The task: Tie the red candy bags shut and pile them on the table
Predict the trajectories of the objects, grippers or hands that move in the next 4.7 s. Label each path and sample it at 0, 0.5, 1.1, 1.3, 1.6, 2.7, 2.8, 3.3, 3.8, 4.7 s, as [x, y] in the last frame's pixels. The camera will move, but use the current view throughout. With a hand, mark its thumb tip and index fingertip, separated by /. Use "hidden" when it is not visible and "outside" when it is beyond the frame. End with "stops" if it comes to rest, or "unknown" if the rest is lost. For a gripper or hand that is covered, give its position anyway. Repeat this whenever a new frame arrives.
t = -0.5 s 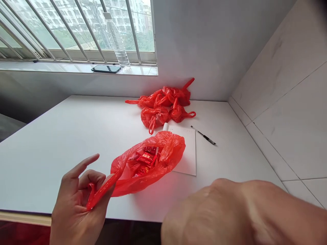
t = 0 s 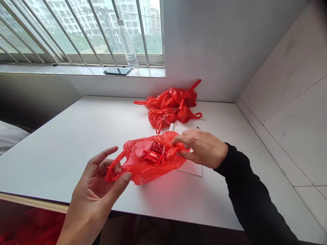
red plastic candy bag: [152, 159] [144, 157] [155, 171] [154, 173] [154, 177] [148, 180] [149, 180] [152, 165] [146, 167] [154, 168]
right hand: [179, 154]/[171, 144] [173, 125]/[176, 131] [149, 146]/[148, 137] [151, 147]/[149, 145] [149, 153]/[141, 148] [147, 149]/[135, 147] [146, 154]/[135, 154] [163, 136]/[162, 137] [153, 143]/[153, 143] [165, 135]/[161, 136]

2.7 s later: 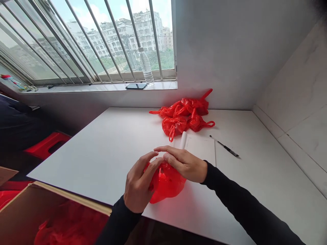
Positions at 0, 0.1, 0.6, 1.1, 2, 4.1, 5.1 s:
red plastic candy bag: [167, 182] [167, 182] [168, 170] [163, 172] [169, 173] hidden hidden
red plastic candy bag: [174, 126] [174, 126] [174, 126] [174, 126] [174, 126] [174, 126] [162, 144]
left hand: [153, 169]/[165, 160] [153, 170]/[164, 158] [147, 182]/[156, 165] [170, 184]/[176, 166] [157, 192]/[159, 172] [129, 154]/[130, 149] [154, 145]/[155, 145]
right hand: [165, 155]/[155, 152] [164, 158]/[155, 159] [178, 143]/[177, 144] [169, 149]/[168, 149] [179, 142]/[175, 143] [175, 145]/[171, 146] [173, 145]/[172, 143]

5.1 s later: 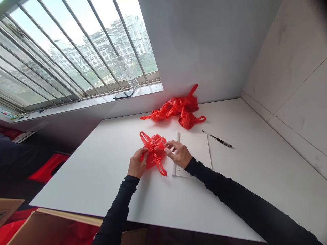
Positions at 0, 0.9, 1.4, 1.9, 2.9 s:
red plastic candy bag: [154, 150] [149, 173] [148, 172] [152, 169] [148, 177]
white notebook: [194, 152] [194, 152] [211, 148] [212, 152] [212, 152]
black pen: [219, 140] [219, 140] [226, 139] [232, 140] [232, 140]
left hand: [148, 152]/[149, 151] [135, 170]/[135, 167] [135, 171]/[135, 163] unknown
right hand: [166, 149]/[165, 147] [162, 163]/[162, 150] [174, 155]/[177, 151] [175, 154]/[175, 153] [159, 167]/[159, 170]

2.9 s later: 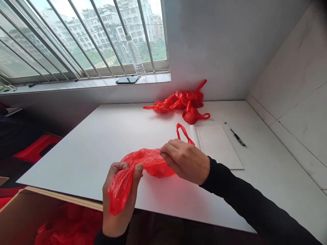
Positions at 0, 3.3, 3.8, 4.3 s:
red plastic candy bag: [152, 164] [154, 179] stops
right hand: [165, 154]/[163, 158] [162, 181]/[159, 174] [164, 174]/[167, 174] unknown

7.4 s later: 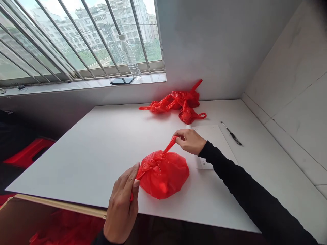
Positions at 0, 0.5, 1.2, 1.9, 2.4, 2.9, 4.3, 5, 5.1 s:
red plastic candy bag: [163, 175] [161, 176] [172, 186] outside outside hidden hidden hidden hidden
red plastic candy bag: [159, 107] [159, 107] [159, 107] [159, 107] [159, 107] [159, 107] [157, 143] [159, 160] [159, 162]
left hand: [139, 183]/[142, 164] [152, 193]/[151, 207] [173, 190]/[166, 170] outside [119, 235]/[116, 226] [85, 223]/[85, 227] [153, 145]/[156, 139] [148, 154]/[150, 155] [149, 155]/[150, 155]
right hand: [174, 141]/[173, 144] [166, 138]/[167, 143] [167, 150]/[166, 149] [162, 173]/[161, 171] [166, 169]/[166, 165] [162, 164]/[159, 165] [162, 157]/[157, 159] [164, 154]/[164, 151] [163, 160]/[162, 154]

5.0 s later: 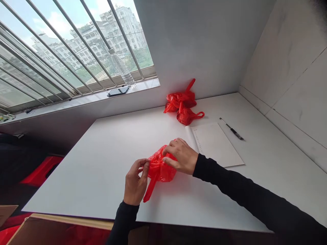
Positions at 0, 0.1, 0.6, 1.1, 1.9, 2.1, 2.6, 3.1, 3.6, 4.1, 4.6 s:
red plastic candy bag: [162, 166] [162, 168] [161, 165] [159, 167] [159, 167] [156, 166] [155, 171] [155, 170] [158, 175] [166, 175] [165, 173]
left hand: [149, 163]/[151, 163] [149, 163]/[151, 163] [148, 166]/[145, 158] [142, 165]/[139, 159] [141, 162]/[139, 161] [130, 160]/[126, 158] [139, 164]/[132, 168] [135, 174]/[130, 167] [147, 172]/[146, 169] [146, 169]/[146, 165] [142, 172]/[142, 167]
right hand: [165, 161]/[164, 157] [164, 167]/[163, 160] [169, 157]/[168, 152] [176, 153]/[172, 152] [174, 146]/[174, 147] [175, 142]/[173, 139] [166, 157]/[159, 154] [164, 171]/[174, 176] [164, 176]/[156, 179] unknown

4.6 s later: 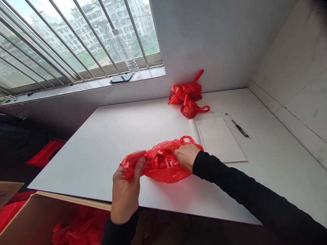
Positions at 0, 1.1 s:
red plastic candy bag: [165, 163] [165, 171]
left hand: [143, 159]/[143, 155] [140, 173]/[133, 158]
right hand: [179, 157]/[175, 156] [172, 170]/[166, 168]

